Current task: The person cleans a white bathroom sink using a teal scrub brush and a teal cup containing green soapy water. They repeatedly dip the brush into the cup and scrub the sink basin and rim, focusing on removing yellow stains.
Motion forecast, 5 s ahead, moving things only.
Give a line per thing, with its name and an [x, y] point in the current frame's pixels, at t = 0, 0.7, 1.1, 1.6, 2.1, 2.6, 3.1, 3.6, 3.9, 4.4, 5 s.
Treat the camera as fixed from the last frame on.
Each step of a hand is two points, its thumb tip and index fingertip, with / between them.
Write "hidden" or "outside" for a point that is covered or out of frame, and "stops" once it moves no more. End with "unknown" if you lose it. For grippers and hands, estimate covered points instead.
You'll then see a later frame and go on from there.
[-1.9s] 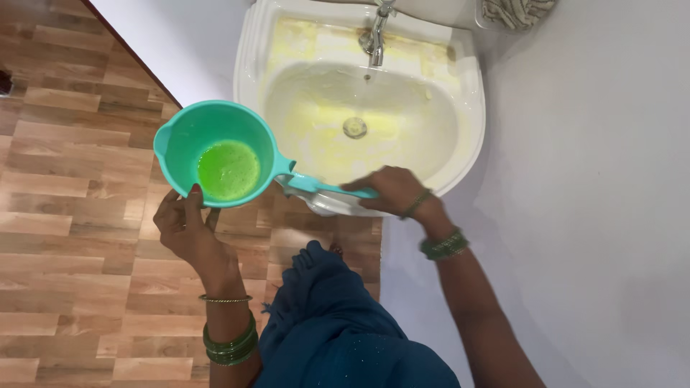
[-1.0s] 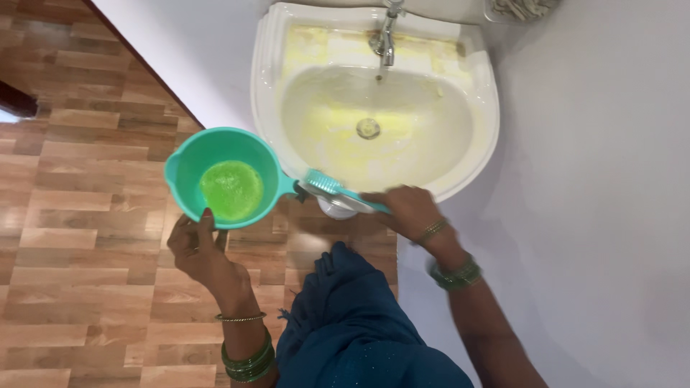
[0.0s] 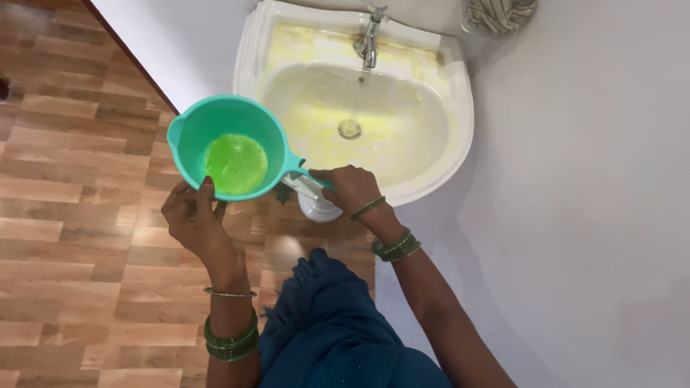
teal plastic cup: [230, 148] [212, 169] [268, 169] [264, 164] [271, 168] [286, 184] [348, 224] [380, 220] [391, 222] [365, 226] [300, 239]
teal scrub brush: [315, 178] [313, 180] [371, 197] [395, 202] [397, 201] [404, 204] [436, 203] [417, 211] [489, 178] [442, 178] [398, 213]
left hand: [209, 181]/[204, 192] [192, 204]/[181, 213] [242, 200]/[229, 200] [243, 197]/[234, 202] [247, 200]/[242, 210] [261, 216]/[260, 230] [327, 255]/[320, 265] [354, 247]/[353, 258] [367, 243]/[363, 253] [341, 251]/[337, 260] [280, 273]/[282, 289]
right hand: [327, 192]/[314, 174] [349, 199]/[334, 181] [403, 216]/[390, 194] [422, 228]/[411, 205] [423, 226]/[413, 204] [426, 232]/[421, 211] [450, 232]/[452, 214] [435, 244]/[433, 227] [495, 205]/[497, 188] [455, 202]/[453, 186] [422, 235]/[412, 217]

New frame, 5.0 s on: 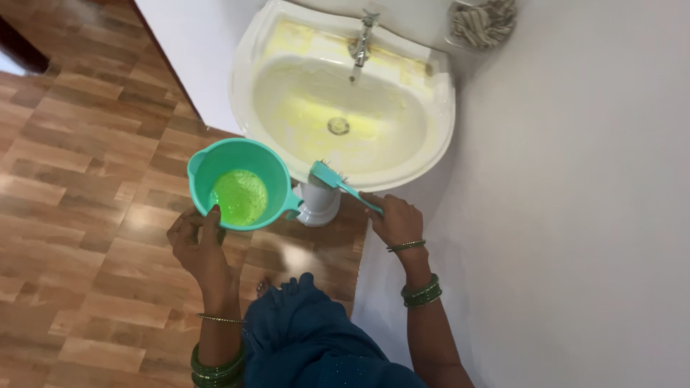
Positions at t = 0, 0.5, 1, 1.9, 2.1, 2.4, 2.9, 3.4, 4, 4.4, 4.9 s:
teal plastic cup: [240, 183] [181, 172] [156, 140] [174, 139] [172, 139] [176, 140] [195, 139] [202, 137] [240, 144] [288, 149] [335, 157]
teal scrub brush: [347, 188] [266, 147] [242, 116] [261, 137] [245, 107] [247, 98] [263, 116] [282, 141] [361, 168] [409, 175] [435, 160]
left hand: [216, 209]/[215, 224] [158, 202]/[155, 216] [136, 172]/[109, 171] [148, 161]/[145, 172] [149, 160]/[147, 172] [149, 160]/[146, 173] [170, 156]/[165, 168] [177, 156]/[173, 166] [213, 160]/[209, 168] [261, 164]/[256, 173] [310, 171]/[304, 180]
right hand: [366, 211]/[360, 193] [292, 166]/[282, 150] [268, 143]/[260, 125] [282, 160]/[277, 142] [265, 130]/[263, 115] [263, 118]/[263, 105] [279, 138]/[283, 127] [298, 164]/[299, 149] [367, 195]/[373, 179] [408, 203]/[416, 188] [434, 192]/[440, 178]

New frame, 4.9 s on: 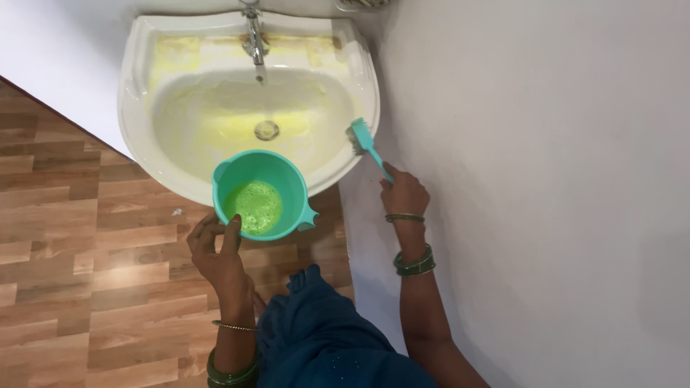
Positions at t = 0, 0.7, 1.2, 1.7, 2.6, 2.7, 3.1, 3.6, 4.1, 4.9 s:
teal plastic cup: [261, 195] [276, 186] [269, 159] [243, 146] [233, 141] [237, 135] [251, 121] [261, 129] [255, 125] [250, 114]
teal scrub brush: [373, 152] [354, 180] [353, 193] [337, 187] [341, 177] [352, 164] [337, 161] [349, 140] [350, 117] [339, 119]
left hand: [238, 220]/[236, 232] [246, 204]/[232, 200] [240, 167]/[232, 172] [207, 157]/[202, 157] [200, 136]/[196, 124] [204, 130]/[203, 117] [225, 117]/[223, 101] [238, 122]/[232, 118] [232, 117]/[229, 103] [226, 107]/[225, 97]
right hand: [382, 186]/[384, 168] [368, 210]/[371, 189] [352, 222]/[361, 205] [328, 220]/[342, 205] [326, 203]/[342, 191] [335, 187]/[350, 175] [326, 185]/[338, 175] [339, 165]/[349, 154] [341, 140]/[352, 133] [330, 147]/[340, 136]

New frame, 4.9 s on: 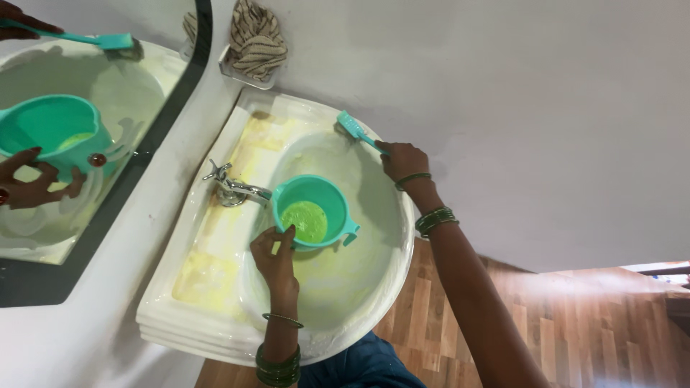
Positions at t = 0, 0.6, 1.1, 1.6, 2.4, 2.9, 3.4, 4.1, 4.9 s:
teal plastic cup: [310, 212] [318, 216] [311, 222] [321, 230] [311, 246] [326, 238] [337, 239] [337, 241] [325, 263]
teal scrub brush: [362, 135] [352, 130] [331, 137] [320, 140] [342, 149] [331, 147] [331, 149] [322, 156] [306, 201]
left hand: [294, 231]/[273, 230] [297, 236]/[277, 234] [293, 241]/[272, 242] [302, 252]/[282, 249] [296, 272]/[278, 274] [322, 265]/[300, 274] [332, 265]/[317, 277] [335, 266]/[325, 280] [327, 289]/[311, 304]
right hand: [384, 156]/[376, 143] [375, 148]/[365, 135] [350, 161]/[342, 146] [343, 161]/[334, 145] [370, 149]/[368, 151] [361, 138]/[357, 139] [361, 137]/[355, 136] [346, 141]/[348, 142] [324, 183]/[323, 181]

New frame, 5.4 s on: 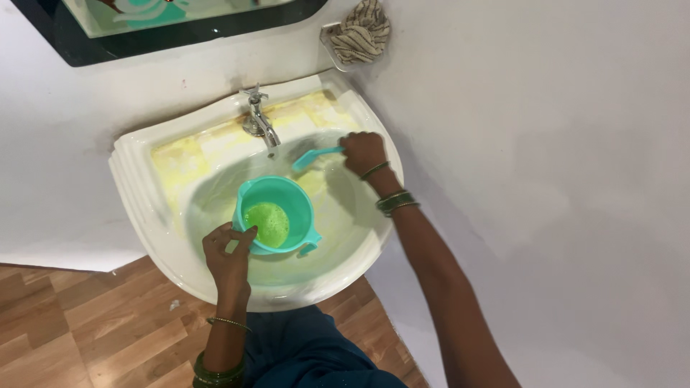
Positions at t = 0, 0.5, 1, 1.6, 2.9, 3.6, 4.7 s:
teal plastic cup: [275, 214] [271, 211] [277, 214] [267, 207] [281, 205] [307, 197] [311, 191]
teal scrub brush: [319, 153] [362, 135] [357, 131] [292, 189] [312, 203] [361, 136] [388, 144]
left hand: [256, 231]/[236, 231] [253, 230]/[228, 223] [257, 229]/[235, 224] [249, 217]/[226, 203] [259, 210]/[244, 197] [287, 205]/[274, 207] [291, 202]/[278, 203]
right hand: [347, 153]/[346, 151] [388, 134]/[386, 130] [389, 132]/[388, 132] [331, 209]/[326, 198] [327, 244]/[331, 221] [378, 163]/[371, 149] [401, 171]/[400, 157]

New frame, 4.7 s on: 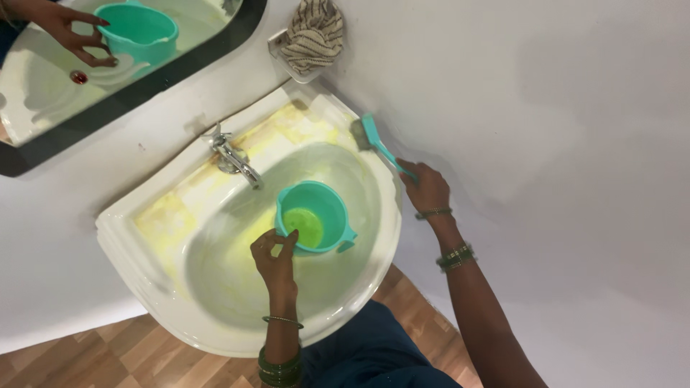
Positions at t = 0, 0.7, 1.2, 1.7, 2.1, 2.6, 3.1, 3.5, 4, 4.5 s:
teal plastic cup: [313, 217] [330, 200] [345, 193] [335, 195] [326, 200] [331, 205] [354, 194] [352, 191] stops
teal scrub brush: [381, 148] [331, 117] [363, 128] [397, 146] [363, 120] [405, 133] [367, 103] [383, 117] [353, 97] [386, 132]
left hand: [296, 234]/[283, 238] [320, 221]/[315, 233] [338, 216]/[332, 227] [329, 219]/[328, 231] [323, 228]/[321, 240] [327, 232]/[325, 244] [347, 217]/[330, 227] [345, 216]/[340, 227] stops
right hand: [400, 173]/[397, 158] [362, 135]/[349, 123] [396, 138]/[381, 127] [430, 160]/[416, 147] [399, 137]/[384, 127] [446, 156]/[432, 140] [388, 132]/[381, 114] [409, 141]/[398, 127] [382, 121]/[370, 108] [426, 157]/[409, 138]

